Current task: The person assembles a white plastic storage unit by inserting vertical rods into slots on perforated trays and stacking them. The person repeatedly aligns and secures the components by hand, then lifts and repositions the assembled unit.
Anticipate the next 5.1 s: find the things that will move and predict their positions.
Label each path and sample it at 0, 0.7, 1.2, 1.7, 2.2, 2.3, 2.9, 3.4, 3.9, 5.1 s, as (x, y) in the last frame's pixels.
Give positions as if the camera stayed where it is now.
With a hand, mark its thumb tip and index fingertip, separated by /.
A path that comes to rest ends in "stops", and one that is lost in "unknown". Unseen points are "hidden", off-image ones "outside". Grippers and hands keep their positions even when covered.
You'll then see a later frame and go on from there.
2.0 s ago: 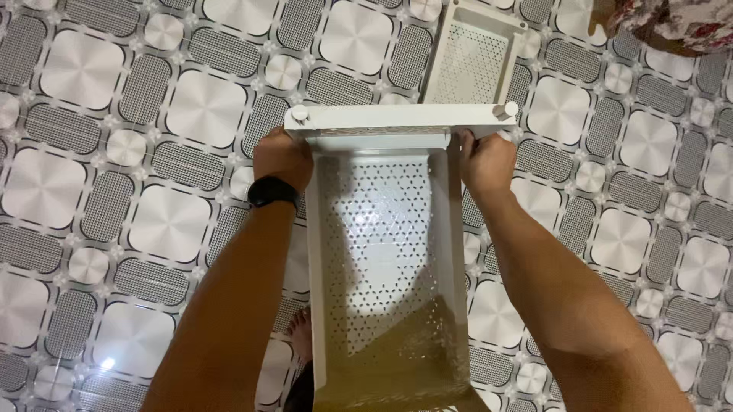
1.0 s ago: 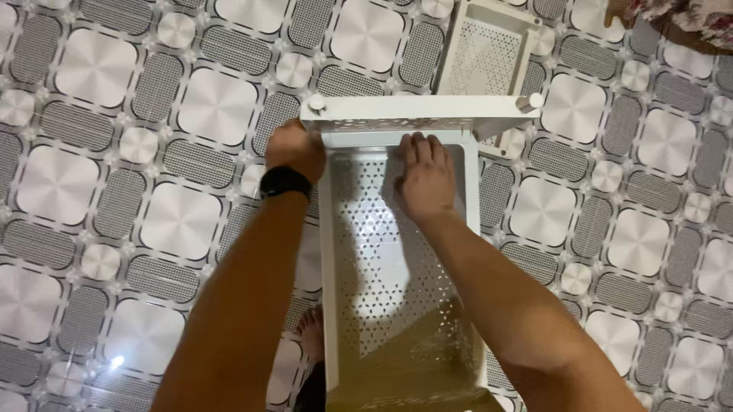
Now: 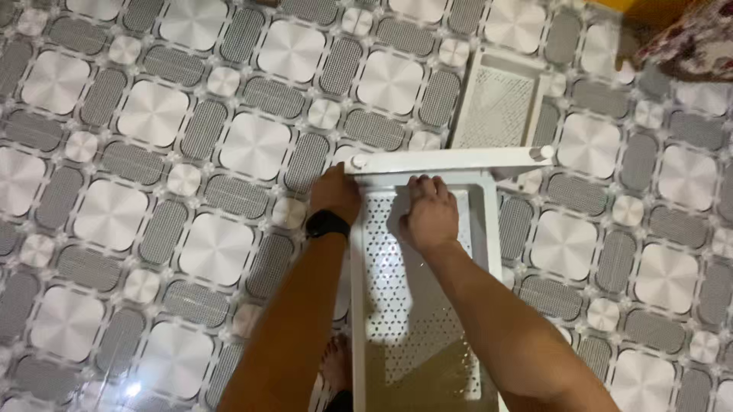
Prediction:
white plastic storage rack: (426, 280) (424, 286) (429, 289) (426, 292) (420, 288) (420, 288) (425, 289) (425, 291) (431, 295) (422, 293)
right hand: (409, 215)/(415, 175) (362, 218)/(373, 179) (353, 227)/(362, 183) (393, 230)/(404, 188) (433, 226)/(445, 186) (443, 229)/(461, 181) (453, 235)/(471, 178) (408, 231)/(425, 180) (373, 235)/(393, 187) (425, 230)/(451, 184)

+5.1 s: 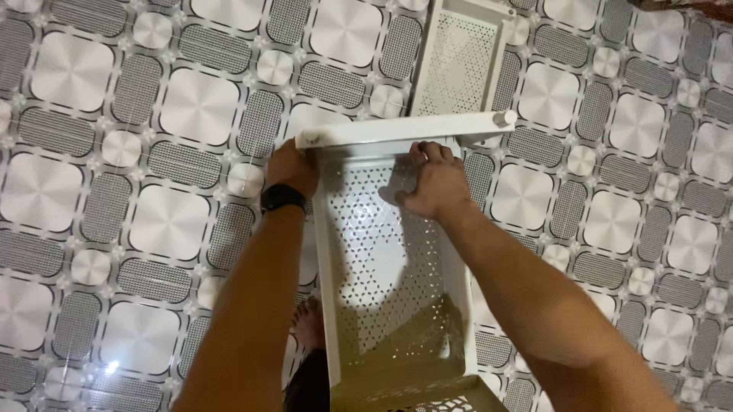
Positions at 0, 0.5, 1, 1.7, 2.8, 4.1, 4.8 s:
right hand: (393, 197)/(419, 147) (351, 198)/(366, 165) (329, 203)/(342, 155) (381, 200)/(389, 153) (409, 201)/(416, 147) (322, 209)/(335, 165) (408, 203)/(419, 159)

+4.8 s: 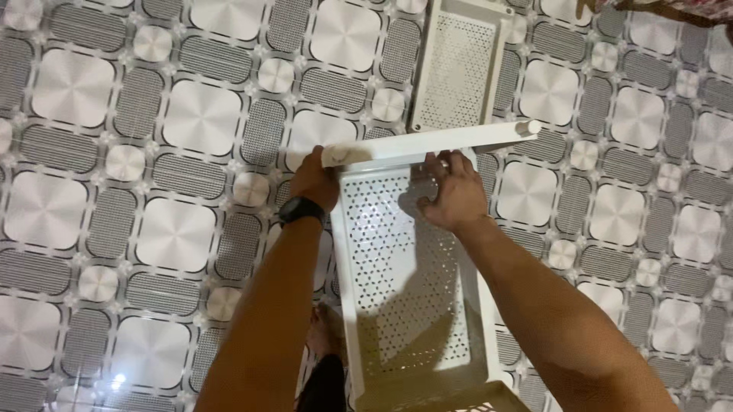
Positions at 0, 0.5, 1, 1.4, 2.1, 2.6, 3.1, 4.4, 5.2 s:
white plastic storage rack: (415, 268) (413, 264) (411, 261) (414, 273) (414, 287) (386, 287) (358, 253) (384, 237) outside
left hand: (338, 160)/(329, 154) (329, 154)/(326, 148) (333, 171)/(301, 130) (367, 167)/(362, 132) (347, 178)/(347, 153) (260, 201)/(250, 196) (210, 268)/(170, 261) (214, 343)/(226, 335) outside
right hand: (425, 204)/(435, 159) (410, 199)/(421, 155) (386, 201)/(400, 152) (410, 196)/(424, 126) (426, 210)/(438, 145) (434, 240)/(466, 202) (385, 227)/(399, 190) (384, 300)/(394, 266) (731, 386)/(643, 352)

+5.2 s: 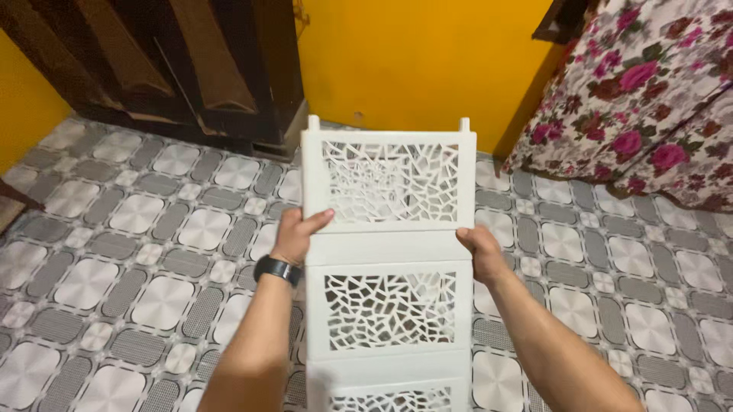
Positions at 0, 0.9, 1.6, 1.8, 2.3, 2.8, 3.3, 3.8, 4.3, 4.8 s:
white plastic storage rack: (389, 269) (372, 270) (396, 277) (395, 274) (399, 283) (398, 263) (398, 258) (381, 249) (381, 268) (388, 268)
left hand: (330, 214)/(334, 217) (314, 213)/(302, 208) (349, 223)/(334, 207) (352, 223)/(327, 208) (366, 226)/(339, 214) (366, 226)/(337, 213) (359, 228)/(337, 217) (335, 218)/(324, 207) (387, 148)/(351, 104) (468, 155)/(422, 138)
right hand: (463, 231)/(448, 238) (443, 163)/(430, 179) (332, 128)/(362, 135) (339, 136)/(371, 143) (289, 173)/(304, 147) (308, 182)/(326, 178) (404, 138)/(429, 155) (454, 152)/(432, 157) (453, 156)/(440, 170) (446, 219)/(436, 209)

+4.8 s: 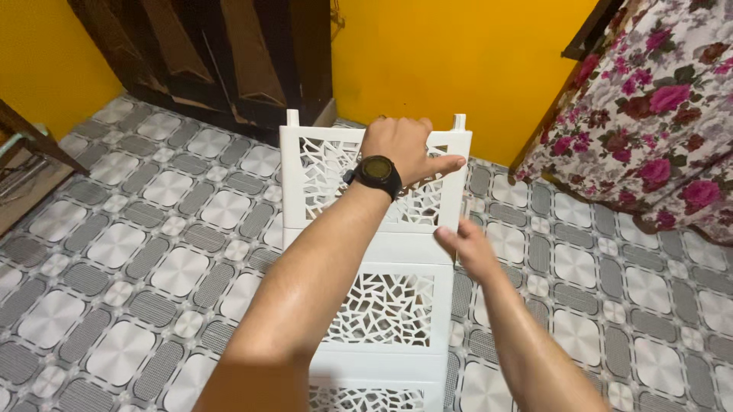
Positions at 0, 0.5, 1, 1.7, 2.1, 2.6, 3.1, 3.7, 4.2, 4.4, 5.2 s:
white plastic storage rack: (372, 269) (366, 263) (362, 261) (363, 256) (364, 257) (373, 256) (373, 256) (375, 257) (377, 256) (383, 256) (375, 256)
left hand: (460, 164)/(419, 143) (457, 167)/(414, 150) (454, 175)/(416, 153) (458, 168)/(415, 143) (447, 171)/(410, 136) (391, 151)/(349, 142) (394, 155)/(349, 142) (374, 149)/(348, 124) (375, 153)/(342, 127) (371, 154)/(341, 123) (324, 222)/(316, 209)
right hand: (439, 228)/(433, 218) (433, 238)/(419, 235) (453, 199)/(430, 197) (431, 221)/(438, 196) (430, 222)/(436, 202) (439, 220)/(441, 200) stops

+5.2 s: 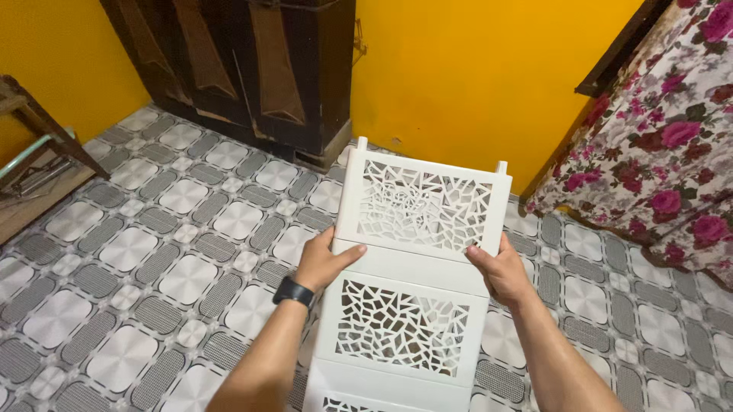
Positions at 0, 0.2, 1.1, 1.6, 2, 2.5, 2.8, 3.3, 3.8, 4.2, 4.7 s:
white plastic storage rack: (410, 280) (409, 284) (407, 309) (415, 294) (418, 289) (419, 287) (414, 289) (418, 294) (419, 288) (422, 295) (425, 296)
left hand: (363, 245)/(354, 232) (369, 244)/(360, 227) (369, 245)/(360, 237) (374, 249)/(369, 239) (375, 252)/(371, 242) (375, 249)/(372, 240) (375, 248)/(371, 239) (380, 247)/(375, 236) (376, 245)/(371, 234) (382, 250)/(379, 237) (383, 251)/(377, 241)
right hand: (474, 250)/(478, 229) (471, 249)/(474, 229) (358, 183)/(391, 179) (402, 146)/(411, 146) (405, 135)/(412, 137) (403, 139)/(415, 134) (418, 149)/(428, 144) (461, 131)/(473, 125) (479, 152)/(505, 153) (453, 155)/(455, 148) (439, 141)/(437, 144)

